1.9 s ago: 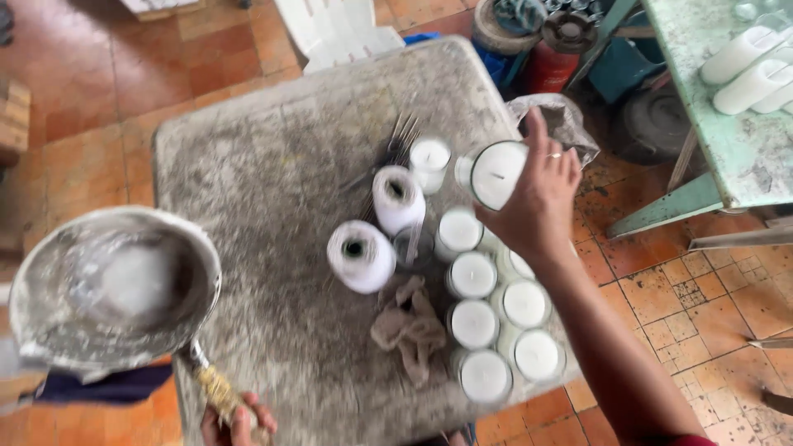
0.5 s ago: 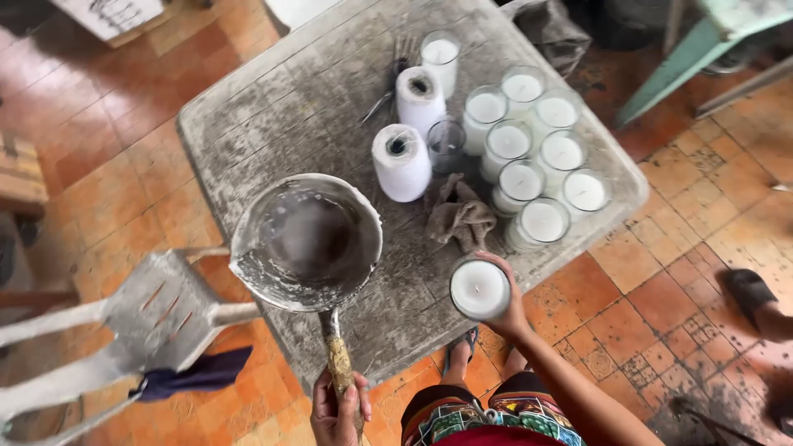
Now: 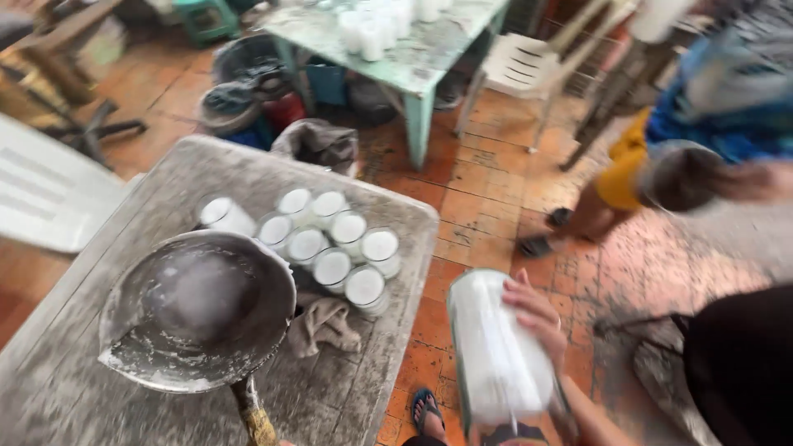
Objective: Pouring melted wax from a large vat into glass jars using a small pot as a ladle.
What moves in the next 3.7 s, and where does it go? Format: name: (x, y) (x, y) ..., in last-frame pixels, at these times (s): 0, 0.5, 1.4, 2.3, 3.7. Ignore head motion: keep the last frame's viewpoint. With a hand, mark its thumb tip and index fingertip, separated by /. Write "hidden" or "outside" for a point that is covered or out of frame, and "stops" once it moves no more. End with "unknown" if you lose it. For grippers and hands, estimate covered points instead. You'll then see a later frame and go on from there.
small metal pot with wooden handle: hidden hidden (150, 442) (93, 445) outside
glass jar with white candle: (502, 353) (788, 425) (360, 401) (297, 397) (298, 394)
right hand: (520, 341)/(519, 319) (736, 416)/outside (353, 434)/(364, 378) (307, 432)/(300, 398) (310, 431)/(314, 360)

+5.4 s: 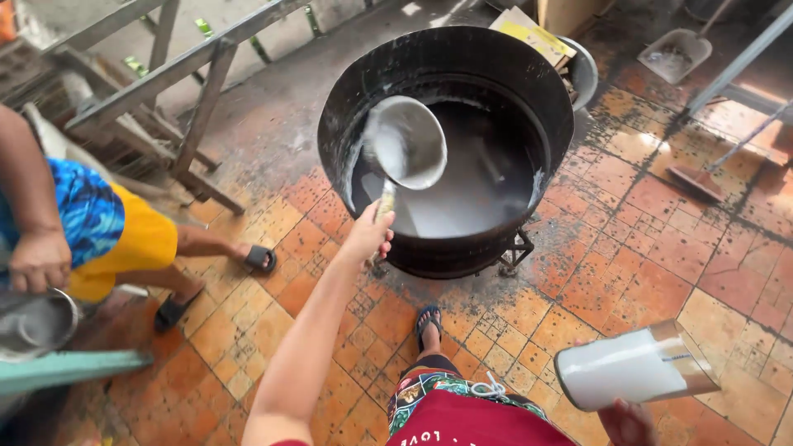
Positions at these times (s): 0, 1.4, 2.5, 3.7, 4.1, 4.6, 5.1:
small metal pot with wooden handle: (405, 144) (439, 163) (434, 13) (452, 5) (455, 1) (463, 2) (465, 1)
glass jar with white candle: hidden (538, 167) (493, 128) (488, 113) (490, 111) (489, 121) (486, 125)
left hand: (391, 216)/(384, 204) (427, 187)/(426, 177) (387, 132)/(376, 98) (417, 145)/(400, 100) (419, 145)/(400, 99) (423, 148)/(406, 101) (423, 146)/(406, 101)

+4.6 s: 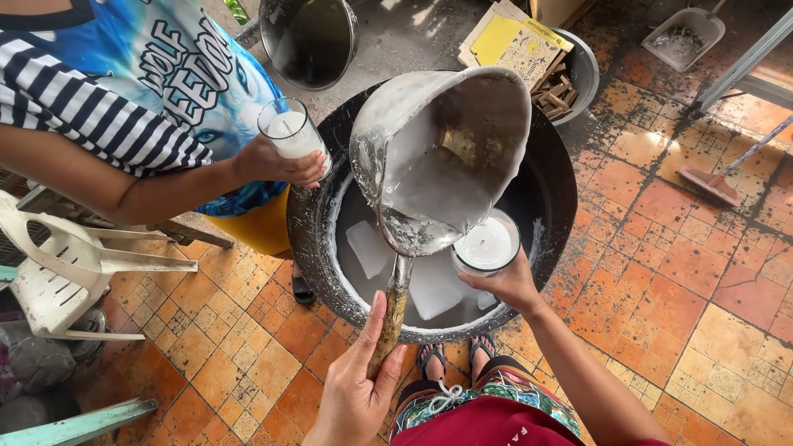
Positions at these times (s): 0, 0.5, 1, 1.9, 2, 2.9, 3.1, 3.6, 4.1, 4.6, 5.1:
small metal pot with wooden handle: (441, 159) (443, 157) (442, 158) (447, 161) (440, 162) (425, 237) (427, 239) (427, 248) (430, 242) (433, 240) (406, 239)
glass jar with white candle: (484, 244) (481, 247) (480, 247) (489, 257) (489, 259) (495, 283) (492, 282) (492, 288) (487, 294) (493, 291) (481, 284)
left hand: (403, 353)/(376, 302) (403, 351)/(376, 302) (400, 354)/(375, 306) (404, 357)/(380, 297) (400, 353)/(379, 291) (395, 315)/(380, 291) (399, 316)/(386, 294) (399, 324)/(388, 304) (397, 331)/(391, 301) (396, 331)/(397, 296) (399, 323)/(385, 300)
right hand: (463, 277)/(489, 224) (460, 281)/(484, 227) (458, 282)/(481, 229) (468, 288)/(499, 229) (467, 289)/(498, 231) (472, 309)/(498, 266) (470, 309)/(497, 266) (471, 302)/(496, 253) (468, 312)/(494, 259) (464, 312)/(492, 256) (461, 309)/(474, 249)

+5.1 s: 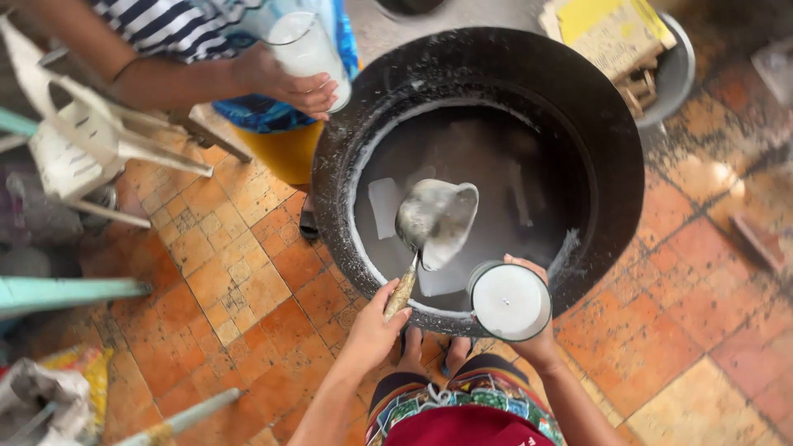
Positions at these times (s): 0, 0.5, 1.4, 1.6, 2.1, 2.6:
small metal pot with wooden handle: (437, 222) (247, 318) outside outside outside outside
glass jar with white candle: (509, 300) (383, 368) outside outside outside outside
left hand: (406, 309)/(397, 278) outside/(260, 426) outside outside outside outside
right hand: (478, 319)/(514, 261) (363, 414)/(369, 346) outside outside outside outside

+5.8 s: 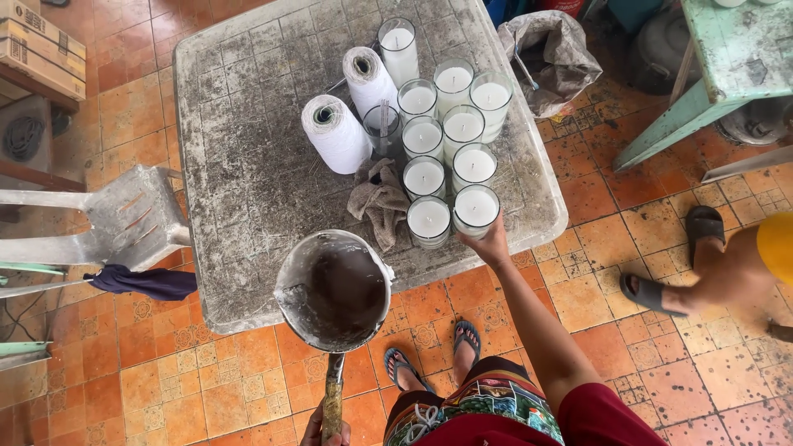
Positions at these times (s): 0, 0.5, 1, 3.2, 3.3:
small metal pot with wooden handle: hidden hidden (327, 271) (290, 149) (283, 140)
right hand: (457, 235)/(489, 200) (455, 230)/(497, 208) (473, 252)/(506, 223) (524, 134)/(540, 116) (496, 129)/(521, 96)

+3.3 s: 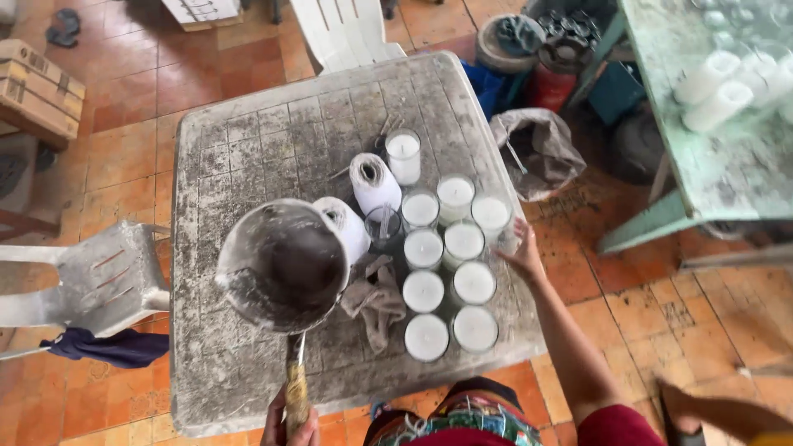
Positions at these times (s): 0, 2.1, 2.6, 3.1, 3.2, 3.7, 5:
small metal pot with wooden handle: (284, 265) hidden hidden hidden (188, 302) (183, 320) (302, 285)
glass jar with white candle: (403, 156) (403, 156) (399, 157) (404, 151) (387, 181) (313, 350) outside
right hand: (493, 250)/(517, 220) (460, 120)/(457, 88) (409, 164)/(384, 125) (396, 170)/(378, 100) (375, 211)/(354, 120) (295, 381)/(287, 312) outside

